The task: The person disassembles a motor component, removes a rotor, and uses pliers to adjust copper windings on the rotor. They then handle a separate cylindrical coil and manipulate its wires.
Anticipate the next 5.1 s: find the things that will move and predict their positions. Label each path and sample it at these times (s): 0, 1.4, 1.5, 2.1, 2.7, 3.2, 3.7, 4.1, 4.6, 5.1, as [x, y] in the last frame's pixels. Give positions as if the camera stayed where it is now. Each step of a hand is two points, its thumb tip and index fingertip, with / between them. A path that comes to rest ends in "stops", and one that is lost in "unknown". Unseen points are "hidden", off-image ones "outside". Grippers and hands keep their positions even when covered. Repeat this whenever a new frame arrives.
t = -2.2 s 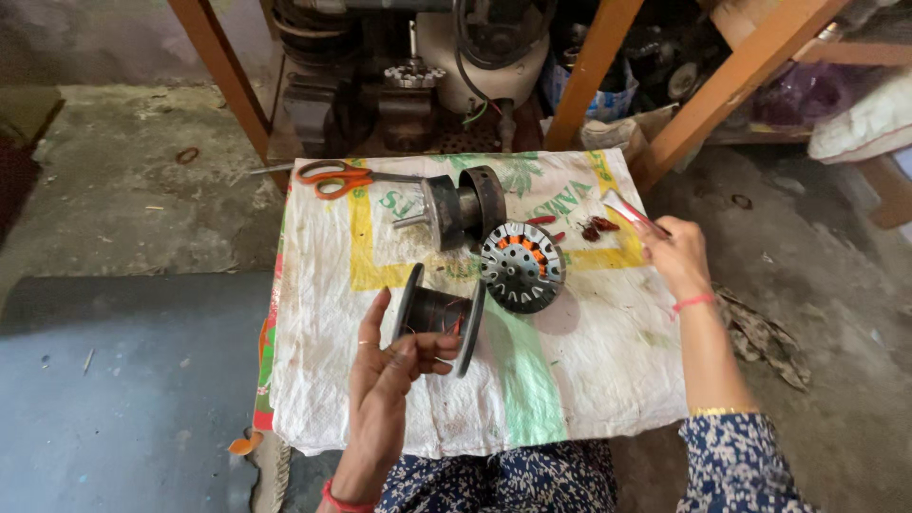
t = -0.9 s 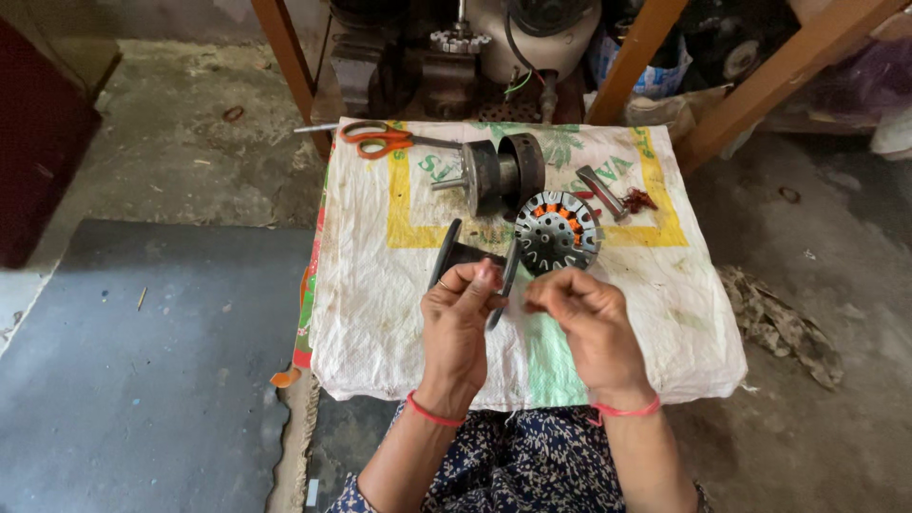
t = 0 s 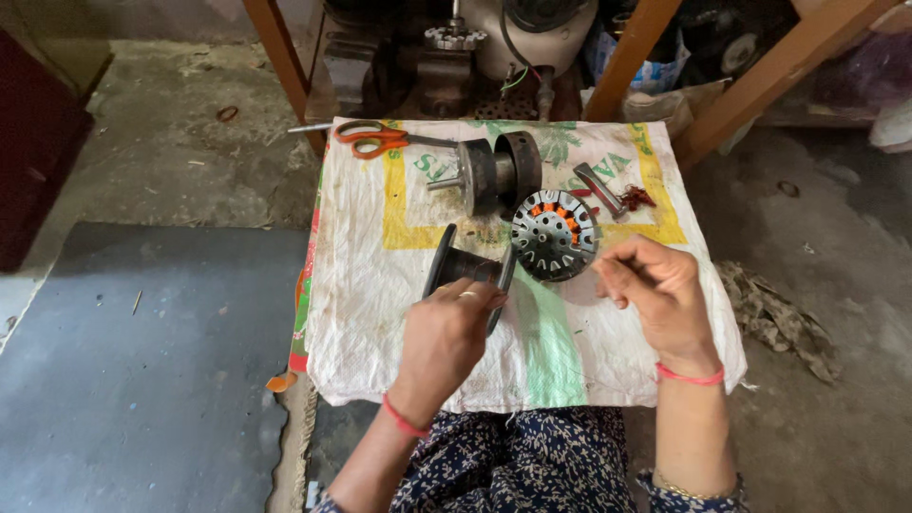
black spool of copper wire: [470, 275] [478, 270] [477, 269] [478, 266] [479, 269] [476, 268] [476, 266] [462, 245] stops
left hand: [505, 299]/[502, 294] [498, 254]/[488, 243] [497, 252]/[488, 233] [463, 245]/[461, 234] [465, 248]/[453, 234] [461, 248]/[452, 237] [458, 250]/[449, 237] [441, 230]/[420, 222] stops
right hand: [601, 267]/[598, 269] [519, 241]/[516, 245] [520, 239]/[516, 242] [515, 242]/[513, 245] [505, 250]/[504, 249] [503, 238]/[504, 237] [507, 214]/[508, 220] [545, 254]/[538, 230] [469, 288]/[464, 213] [451, 273]/[465, 215]

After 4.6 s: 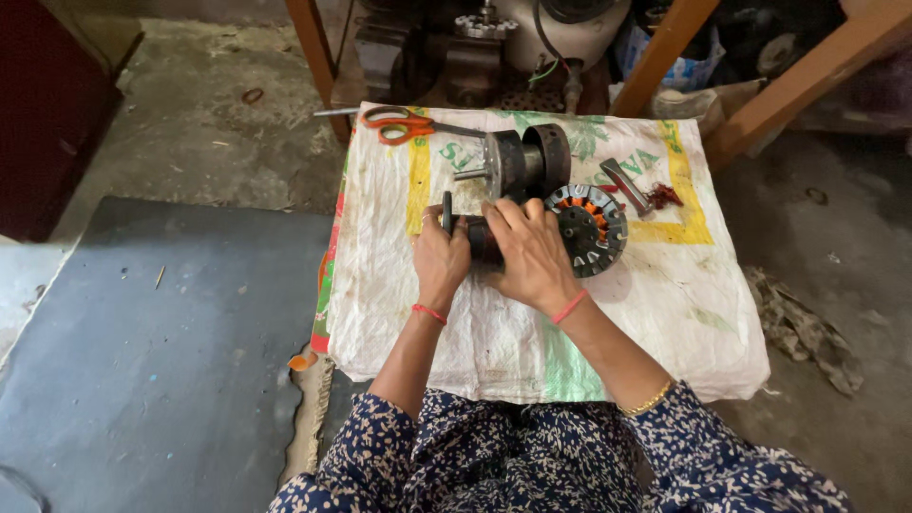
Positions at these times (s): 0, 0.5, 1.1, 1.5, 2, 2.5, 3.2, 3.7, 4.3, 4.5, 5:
black spool of copper wire: [479, 239] [476, 234] [479, 233] [483, 242] [481, 241] [480, 242] [482, 244] [493, 270] [480, 246] stops
left hand: [460, 218]/[441, 211] [459, 219]/[440, 206] [460, 221]/[442, 202] [463, 230]/[443, 204] [465, 229]/[447, 196] [464, 229]/[447, 200] [467, 235]/[447, 201] [480, 259]/[464, 218] [465, 235]/[441, 211] [454, 229]/[433, 216] [459, 236]/[420, 213]
right hand: [489, 279]/[487, 203] [471, 264]/[487, 205] [473, 235]/[484, 216] [528, 193]/[520, 176] [497, 228]/[504, 221] [488, 229]/[499, 219] [481, 220]/[493, 212] [500, 223]/[505, 223] [489, 300]/[493, 305] [476, 316]/[491, 328] [481, 309]/[489, 315]

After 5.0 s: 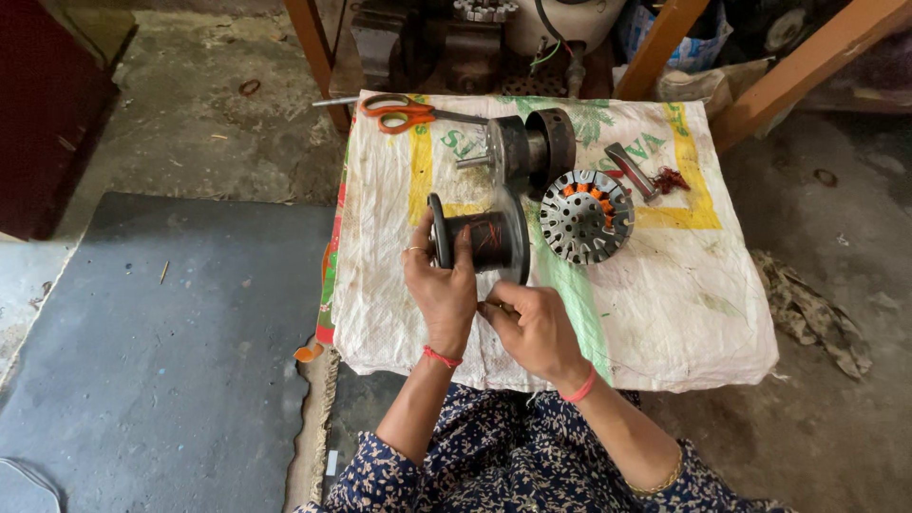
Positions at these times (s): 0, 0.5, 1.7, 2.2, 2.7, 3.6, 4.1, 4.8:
black spool of copper wire: [479, 239] [495, 271] [489, 264] [480, 264] [478, 271] [485, 270] [483, 269] [478, 268]
left hand: [464, 232]/[425, 209] [485, 266]/[455, 227] [470, 253]/[454, 225] [463, 252]/[450, 231] [462, 254]/[441, 230] [455, 284]/[449, 231] [452, 283]/[459, 229] [442, 280]/[453, 234]
right hand: [487, 305]/[495, 312] [519, 263]/[536, 270] [533, 285]/[527, 285] [568, 237]/[559, 222] [491, 286]/[485, 256] [530, 233]/[515, 224] [510, 252]/[495, 221] [498, 264]/[507, 260]

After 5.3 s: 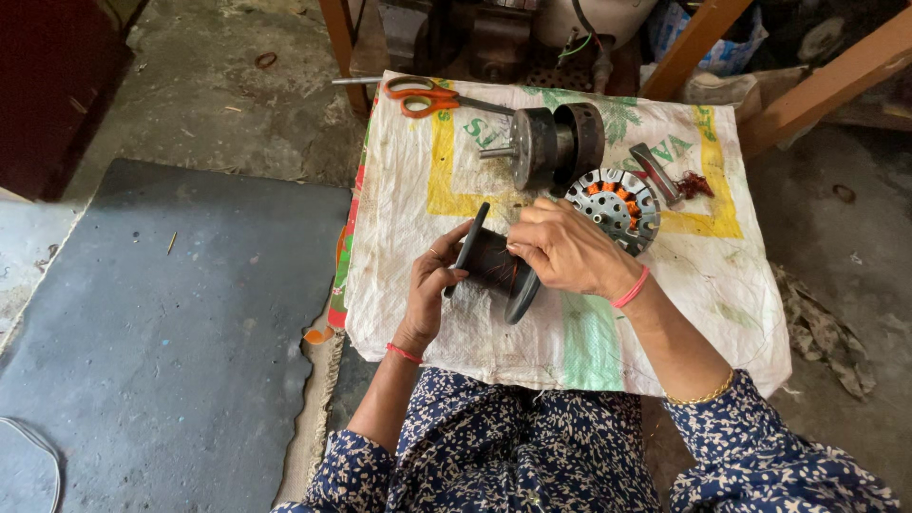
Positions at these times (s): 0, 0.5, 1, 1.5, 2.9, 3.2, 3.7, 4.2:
left hand: [457, 276]/[473, 225] [469, 271]/[472, 228] [478, 260]/[441, 209] [482, 258]/[479, 242] [479, 243]/[482, 232] [480, 263]/[481, 236] [483, 257]/[482, 231] [489, 251]/[484, 230]
right hand: [512, 252]/[522, 253] [506, 263]/[516, 260] [492, 267]/[509, 262] [497, 268]/[511, 261] stops

